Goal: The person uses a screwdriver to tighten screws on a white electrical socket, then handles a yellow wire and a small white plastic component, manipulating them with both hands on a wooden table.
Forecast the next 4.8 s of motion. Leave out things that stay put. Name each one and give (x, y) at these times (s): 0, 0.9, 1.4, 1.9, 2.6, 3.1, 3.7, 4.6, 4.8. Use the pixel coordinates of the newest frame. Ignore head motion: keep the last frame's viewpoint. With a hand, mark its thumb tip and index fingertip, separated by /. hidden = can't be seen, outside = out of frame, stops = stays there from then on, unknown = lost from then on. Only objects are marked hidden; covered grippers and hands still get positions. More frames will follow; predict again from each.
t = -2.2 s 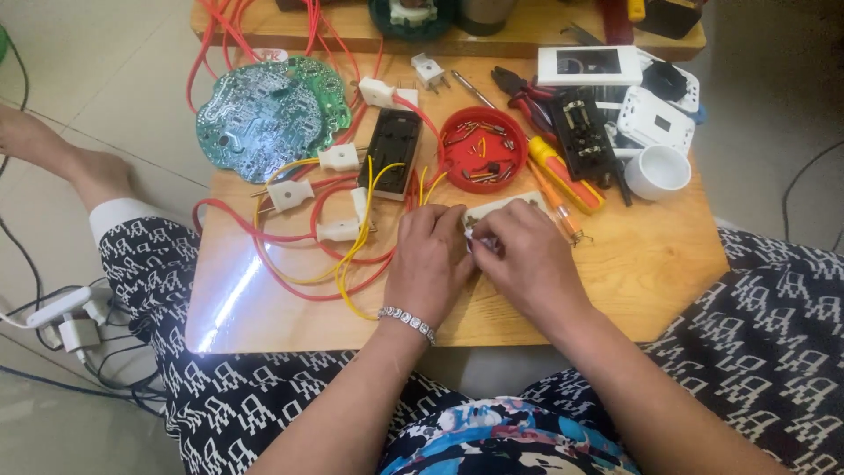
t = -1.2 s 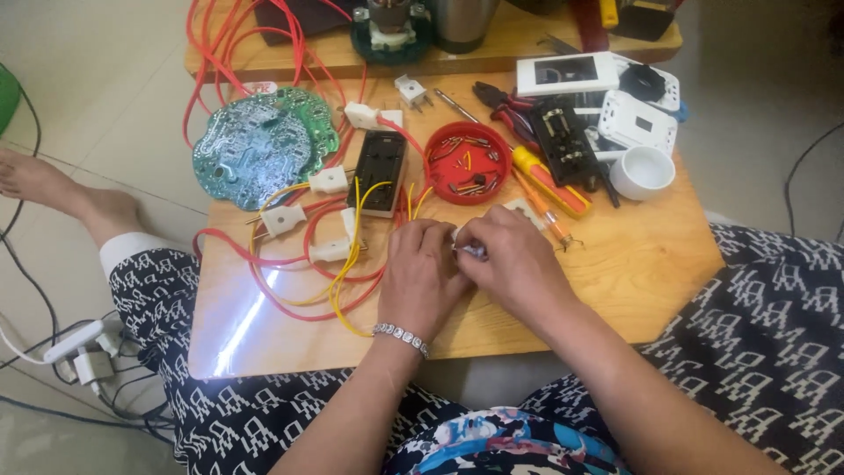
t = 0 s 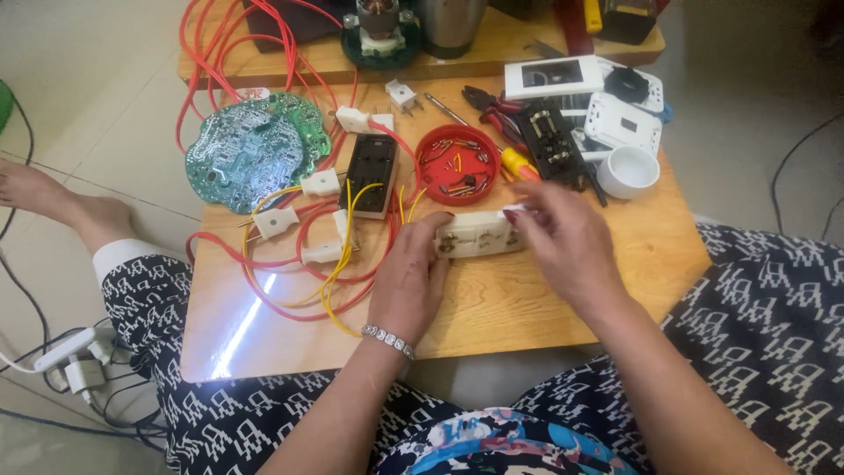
small white cotton wad: (514, 208) (501, 223) (509, 209) (496, 221) (487, 225) (517, 206) (490, 222) (508, 213) (450, 242)
left hand: (442, 264)/(449, 218) (462, 260)/(451, 228) (457, 261)/(450, 238) (455, 262)/(449, 239) (452, 261)/(447, 235) (455, 260)/(449, 234) (454, 263)/(451, 231) (456, 259)/(447, 238) (455, 261)/(446, 237)
right hand: (515, 217)/(512, 187) (509, 228)/(505, 221) (516, 220)/(512, 209) (501, 229)/(494, 218) (493, 232)/(490, 223) (511, 218)/(521, 206) (495, 234)/(497, 229) (509, 224)/(513, 219) (459, 244)/(462, 242)

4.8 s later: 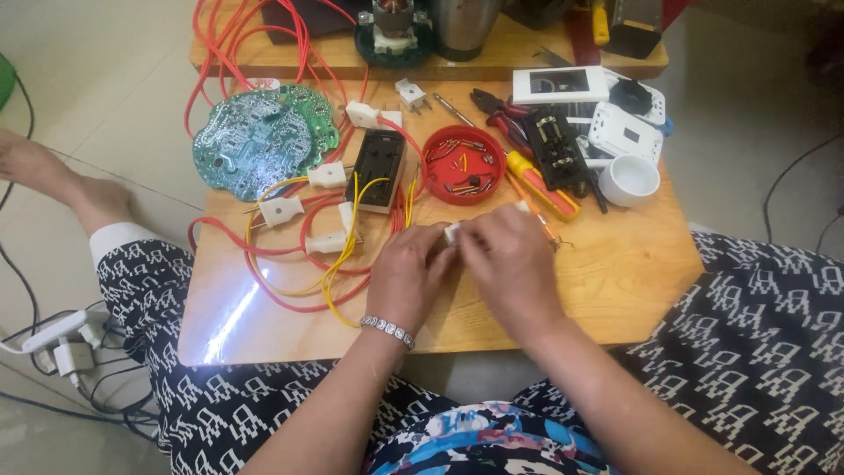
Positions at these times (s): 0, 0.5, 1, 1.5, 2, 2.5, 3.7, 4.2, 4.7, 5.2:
white multi-outlet socket block: (480, 226) (482, 224) (480, 224) (481, 215) (463, 210) (457, 216) (471, 222) (471, 224) (477, 213) (485, 227)
small white cotton wad: (452, 234) (513, 201) (511, 200) (502, 180) (482, 189) (465, 196) (498, 192) (496, 190) (519, 182) (524, 201)
left hand: (455, 254)/(446, 231) (457, 254)/(446, 233) (455, 250)/(446, 230) (476, 245)/(472, 209) (477, 231)/(465, 216) (469, 237)/(463, 230) (473, 248)/(456, 239) (470, 251)/(456, 244) (482, 237)/(463, 211) (491, 257)/(463, 207)
right hand: (461, 237)/(463, 234) (517, 207)/(521, 206) (517, 206)/(521, 208) (513, 188)/(511, 172) (491, 198)/(490, 190) (478, 200)/(473, 197) (511, 201)/(507, 196) (507, 200)/(507, 197) (525, 191)/(525, 185) (527, 210)/(526, 192)

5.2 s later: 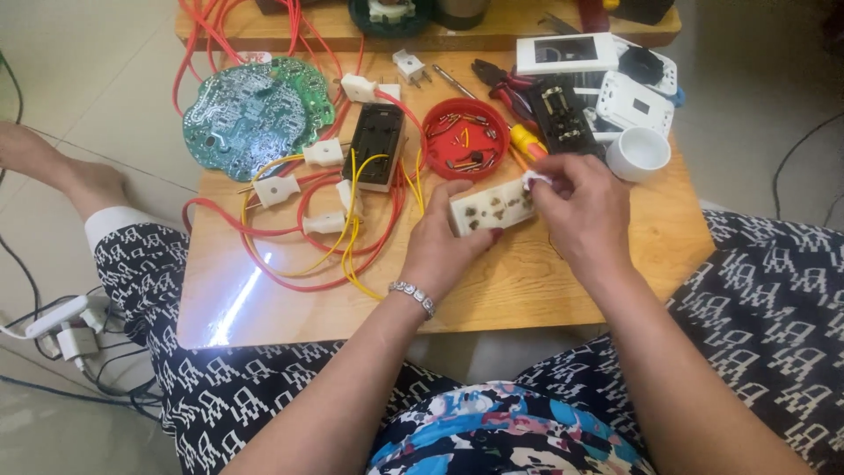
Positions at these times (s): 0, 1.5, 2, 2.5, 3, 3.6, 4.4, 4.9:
white multi-outlet socket block: (493, 207) (485, 213) (481, 214) (479, 204) (480, 205) (475, 217) (485, 205) (489, 206)
small white cotton wad: (534, 179) (487, 191) (468, 191) (459, 224) (460, 225) (453, 203) (468, 230) (500, 232)
left hand: (499, 238)/(470, 186) (493, 238)/(468, 206) (497, 241)/(468, 199) (474, 230)/(462, 196) (475, 231)/(462, 201) (489, 236)/(462, 205) (484, 237)/(463, 203) (489, 244)/(464, 194)
right hand: (537, 189)/(536, 169) (493, 201)/(489, 182) (475, 200)/(478, 192) (459, 229)/(468, 222) (461, 232)/(468, 227) (460, 214)/(468, 205) (478, 241)/(484, 228) (504, 233)/(508, 224)

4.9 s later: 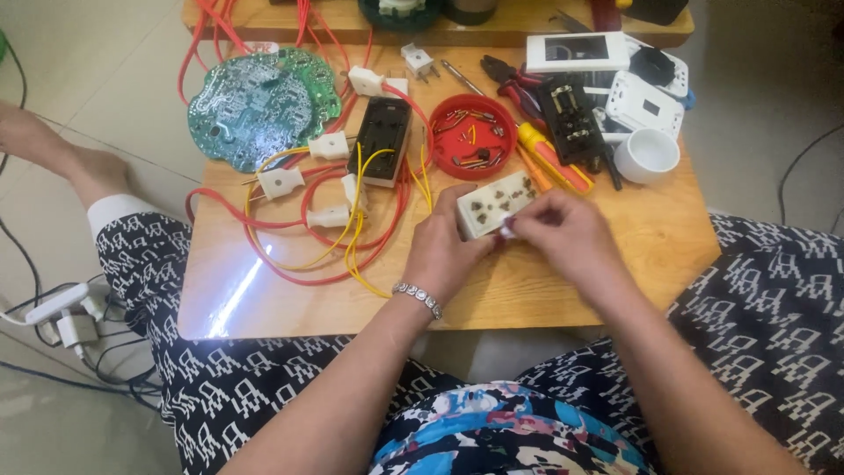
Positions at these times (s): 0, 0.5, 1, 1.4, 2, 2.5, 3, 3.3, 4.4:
small white cotton wad: (506, 231) (491, 243) (501, 231) (499, 230) (498, 224) (497, 229) (497, 232) (504, 202) (517, 195)
right hand: (510, 231)/(515, 223) (491, 237)/(496, 239) (506, 224)/(512, 230) (504, 227)/(509, 231) (502, 223)/(507, 219) (505, 229)/(513, 224) (504, 231)/(511, 226) (507, 208)/(513, 203) (519, 198)/(529, 194)

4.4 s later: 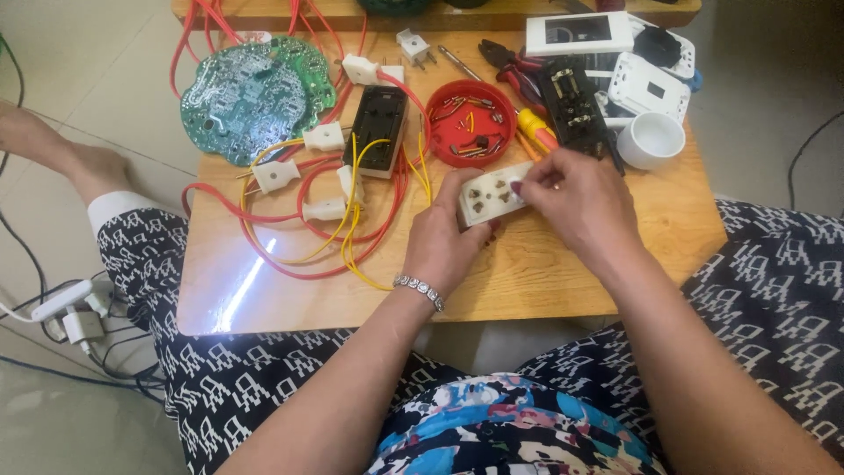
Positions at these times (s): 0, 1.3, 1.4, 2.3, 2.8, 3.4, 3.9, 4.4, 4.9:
small white cotton wad: (520, 187) (536, 217) (547, 213) (532, 213) (542, 209) (544, 169) (522, 166) (528, 169) (517, 175)
right hand: (522, 191)/(532, 187) (539, 215)/(544, 215) (548, 214)/(555, 209) (539, 208)/(542, 211) (548, 203)/(550, 208) (555, 176)/(553, 166) (533, 180)/(530, 169) (547, 178)/(537, 171) (539, 182)/(524, 176)

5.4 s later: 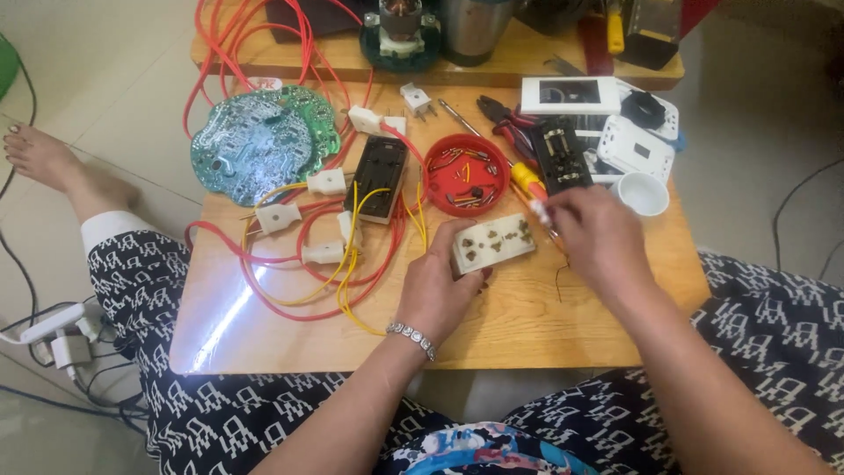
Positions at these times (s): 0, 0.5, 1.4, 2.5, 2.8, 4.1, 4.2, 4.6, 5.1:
small white cotton wad: (541, 211) (530, 230) (510, 227) (478, 239) (485, 223) (471, 266) (452, 247) (472, 264) (458, 247)
left hand: (483, 274)/(472, 226) (483, 275)/(470, 225) (490, 281)/(476, 231) (484, 277)/(470, 231) (488, 280)/(474, 237) (475, 271)/(465, 234) (472, 268)/(467, 233) (475, 269)/(465, 235) (477, 265)/(465, 241)
right hand: (558, 216)/(548, 209) (540, 245)/(531, 237) (523, 239)/(515, 228) (493, 251)/(490, 240) (494, 237)/(496, 231) (478, 270)/(474, 262) (459, 257)/(458, 250) (480, 271)/(477, 263) (466, 261)/(475, 255)

